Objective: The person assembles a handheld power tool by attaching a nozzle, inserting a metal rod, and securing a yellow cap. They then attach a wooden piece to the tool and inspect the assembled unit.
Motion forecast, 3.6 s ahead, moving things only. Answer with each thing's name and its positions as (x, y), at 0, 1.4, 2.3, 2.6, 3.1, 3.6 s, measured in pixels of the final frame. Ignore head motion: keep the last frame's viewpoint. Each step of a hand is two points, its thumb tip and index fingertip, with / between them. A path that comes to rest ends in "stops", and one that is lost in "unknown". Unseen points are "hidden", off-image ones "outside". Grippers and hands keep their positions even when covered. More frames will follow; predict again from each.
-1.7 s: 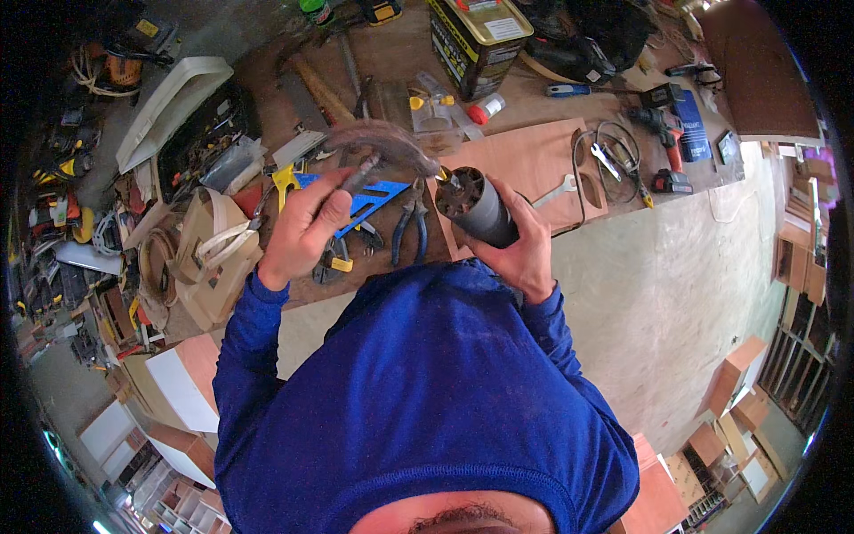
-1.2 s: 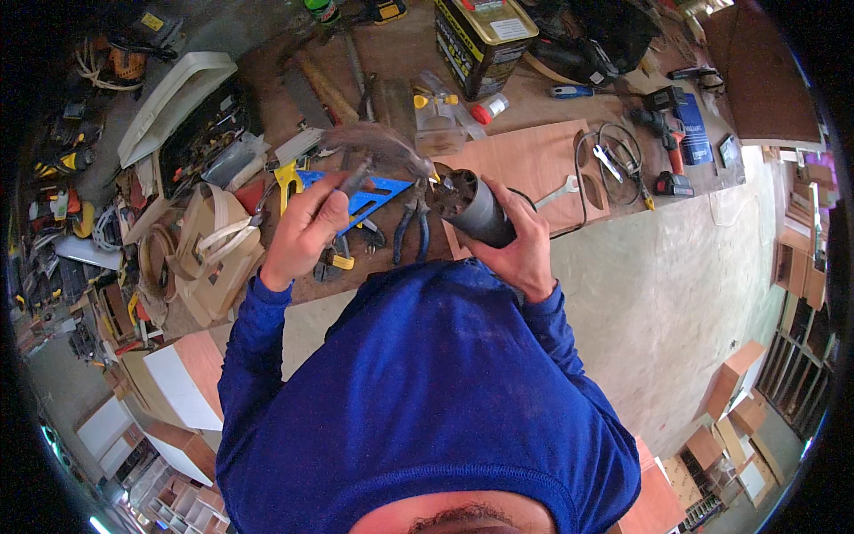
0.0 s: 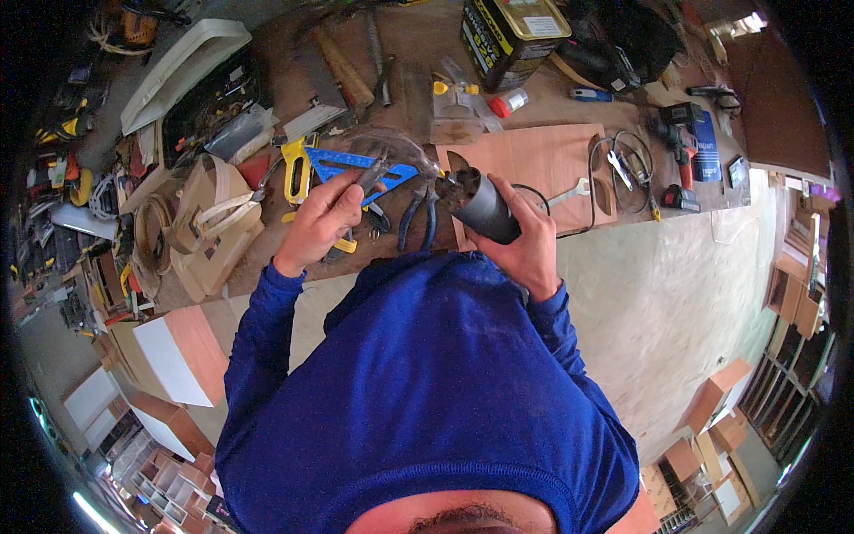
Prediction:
claw hammer: (368, 176) (334, 204) (269, 278) (259, 274) stops
gray and yellow corded trim router: (484, 208) (473, 221) (465, 252) (480, 254) (519, 240) (534, 229)
slim yellow router bit: (443, 175) (431, 189) (445, 210) (465, 205) (500, 205) (496, 201)
small black collet nut: (452, 183) (440, 197) (450, 220) (469, 216) (504, 212) (505, 206)
left hand: (354, 183)/(377, 185) (344, 205)/(368, 206) (286, 265)/(277, 251) (312, 239)/(302, 224) (278, 182)/(266, 158) (227, 223)/(211, 204)
right hand: (477, 233)/(491, 173) (471, 245)/(481, 187) (452, 280)/(480, 226) (461, 278)/(495, 233) (506, 272)/(525, 224) (533, 253)/(542, 205)

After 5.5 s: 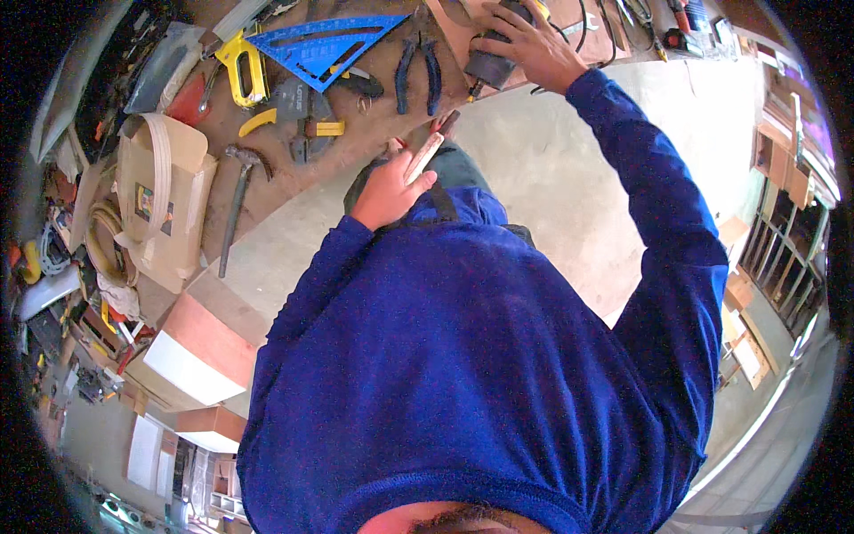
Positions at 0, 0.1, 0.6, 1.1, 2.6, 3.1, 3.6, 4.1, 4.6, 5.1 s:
gray and yellow corded trim router: (500, 47) (499, 42) (485, 43) (478, 38) (475, 35) (484, 19) (504, 26) (500, 42) (507, 32) (503, 38)
white-handled pliers: (430, 148) (434, 144) (445, 129) (448, 130) (447, 127) (443, 122) (453, 130) (443, 162) (436, 177) (449, 147)
slim yellow router bit: (471, 97) (471, 90) (461, 80) (456, 74) (456, 70) (459, 65) (479, 78) stops
small black collet nut: (476, 88) (476, 82) (467, 71) (459, 64) (458, 61) (461, 53) (485, 66) (485, 76) stops
left hand: (431, 177)/(413, 169) (443, 168)/(429, 160) (450, 140)/(436, 141) (447, 137)/(437, 136) (444, 132)/(430, 120) (443, 141)/(436, 121) (457, 153)/(459, 132) (447, 175)/(449, 150) (443, 202)/(444, 191) (451, 174)/(452, 153)
right hand: (508, 54)/(476, 41) (507, 50)/(476, 37) (502, 41)/(470, 24) (490, 34)/(461, 22) (490, 30)/(460, 19) outside (500, 4)/(554, 12) (502, 8)/(540, 12) (501, 10)/(547, 16) (504, 10)/(546, 15)

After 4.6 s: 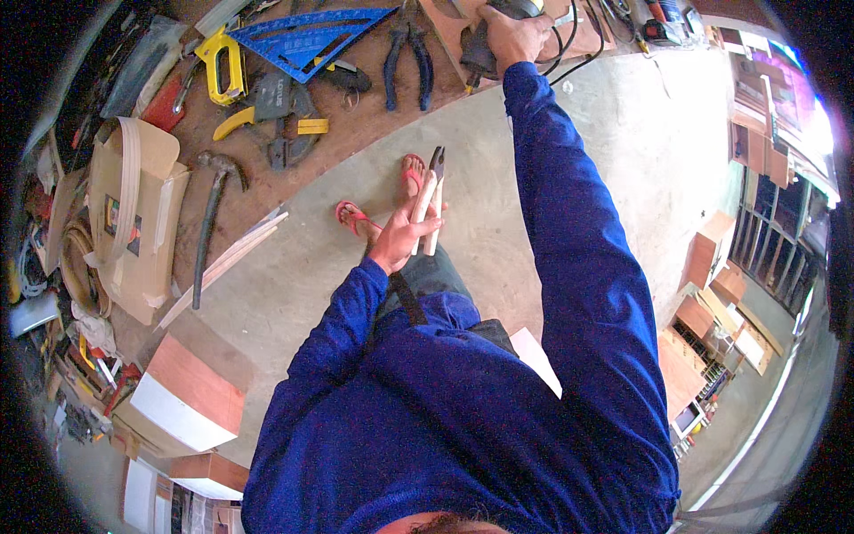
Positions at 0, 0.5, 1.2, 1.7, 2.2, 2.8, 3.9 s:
gray and yellow corded trim router: (494, 35) (491, 40) (476, 53) (476, 55) (472, 59) (476, 65) (487, 33)
white-handled pliers: (431, 191) (445, 154) (440, 135) (443, 136) (441, 138) (443, 140) (381, 205)
slim yellow router bit: (470, 88) (469, 90) (464, 88) (467, 80) (466, 78) (470, 76) (398, 148)
small black collet nut: (474, 80) (474, 80) (465, 79) (466, 72) hidden hidden (401, 141)
left hand: (439, 221)/(438, 210) (447, 187)/(446, 164) (441, 167)/(441, 150) (439, 170)/(446, 150) (438, 168)/(445, 142) (446, 171)/(457, 149) (389, 243)/(377, 201)

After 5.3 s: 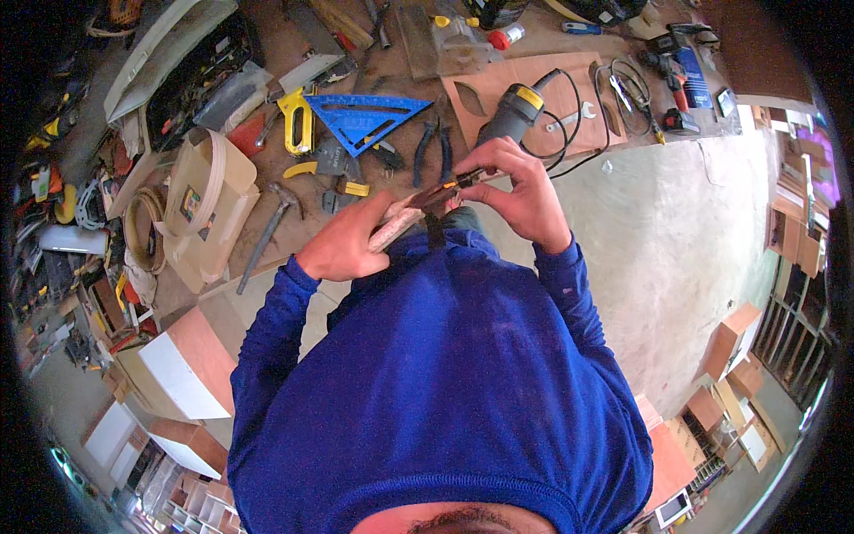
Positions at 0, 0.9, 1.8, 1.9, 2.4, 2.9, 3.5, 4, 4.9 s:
white-handled pliers: (404, 218) (385, 210) (419, 188) (417, 192) (394, 212) (280, 162) (311, 150) (356, 127) (366, 110)
slim yellow router bit: (454, 183) (422, 211) (494, 171) (491, 178) (465, 208) (350, 139) (367, 120) (388, 89) (394, 79)
small black collet nut: (467, 179) (445, 209) (506, 169) (504, 175) (483, 221) (476, 184) (468, 147) (500, 157) (529, 152)
left hand: (381, 253)/(388, 211) (370, 229)/(389, 196) (380, 219)/(395, 164) (369, 223)/(389, 166) (341, 222)/(358, 188) (243, 187)/(260, 150) (288, 180)/(294, 142) (349, 158)/(332, 131) (359, 130)/(349, 99)
right hand: (462, 195)/(459, 168) (430, 235)/(439, 196) (503, 185)/(493, 154) (499, 188)/(484, 159) (473, 233)/(467, 231) (484, 167)/(477, 172) (483, 137)/(456, 140) (513, 148)/(488, 152) (544, 144)/(523, 147)

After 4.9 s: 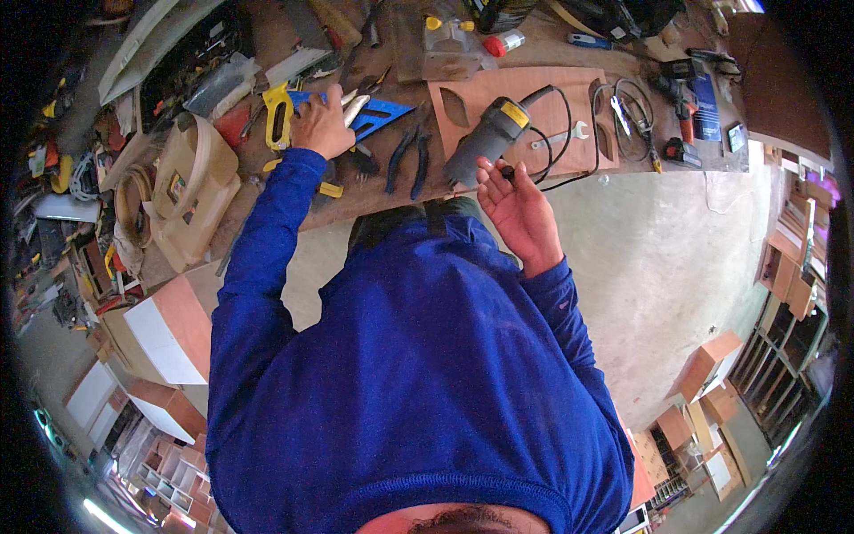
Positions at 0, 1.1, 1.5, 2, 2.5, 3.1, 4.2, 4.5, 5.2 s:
small black collet nut: (507, 171) (426, 203) (451, 212) (486, 218) hidden hidden hidden hidden (457, 243)
left hand: (341, 127)/(335, 94) (415, 208)/(428, 192) (444, 218)/(460, 207) (479, 229)/(480, 210) (478, 218)/(473, 203) (393, 188)/(385, 175) (253, 237)/(244, 226) (230, 240)/(225, 228) (308, 205)/(307, 190)
right hand: (524, 164)/(501, 165) (449, 200)/(415, 203) (535, 208)/(515, 201) (498, 209)/(477, 212) (491, 197)/(470, 200) (387, 184)/(380, 187) (320, 199)/(313, 175) (308, 239)/(309, 216) (454, 247)/(465, 231)

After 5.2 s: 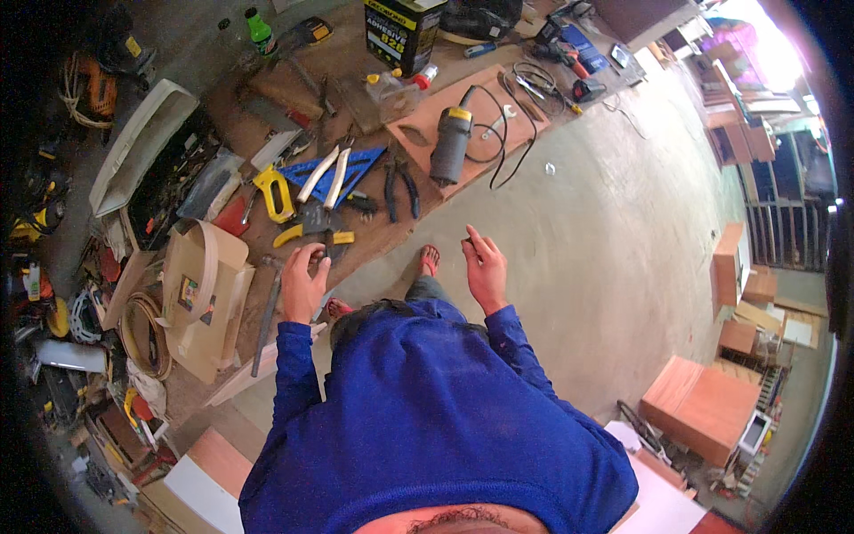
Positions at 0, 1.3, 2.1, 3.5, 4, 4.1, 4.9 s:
small black collet nut: (467, 240) (582, 156) (588, 138) (469, 146) (468, 133) (466, 130) (462, 124)
wide yellow router bit with steel shank: hidden hidden hidden (409, 159) (433, 157) (450, 149) (454, 139)
small clear plastic case: (530, 88) (527, 98) (484, 59) stops
left hand: (326, 263)/(321, 249) (504, 93)/(504, 87) (519, 101)/(518, 94) (413, 162)/(403, 153) (445, 168)/(424, 153) (463, 163)/(441, 142) (460, 150)/(443, 132)
right hand: (466, 245)/(468, 228) (580, 159)/(577, 150) (596, 135)/(579, 130) (472, 152)/(461, 139) (478, 123)/(453, 125) (479, 119)/(452, 121) (463, 135)/(451, 106)

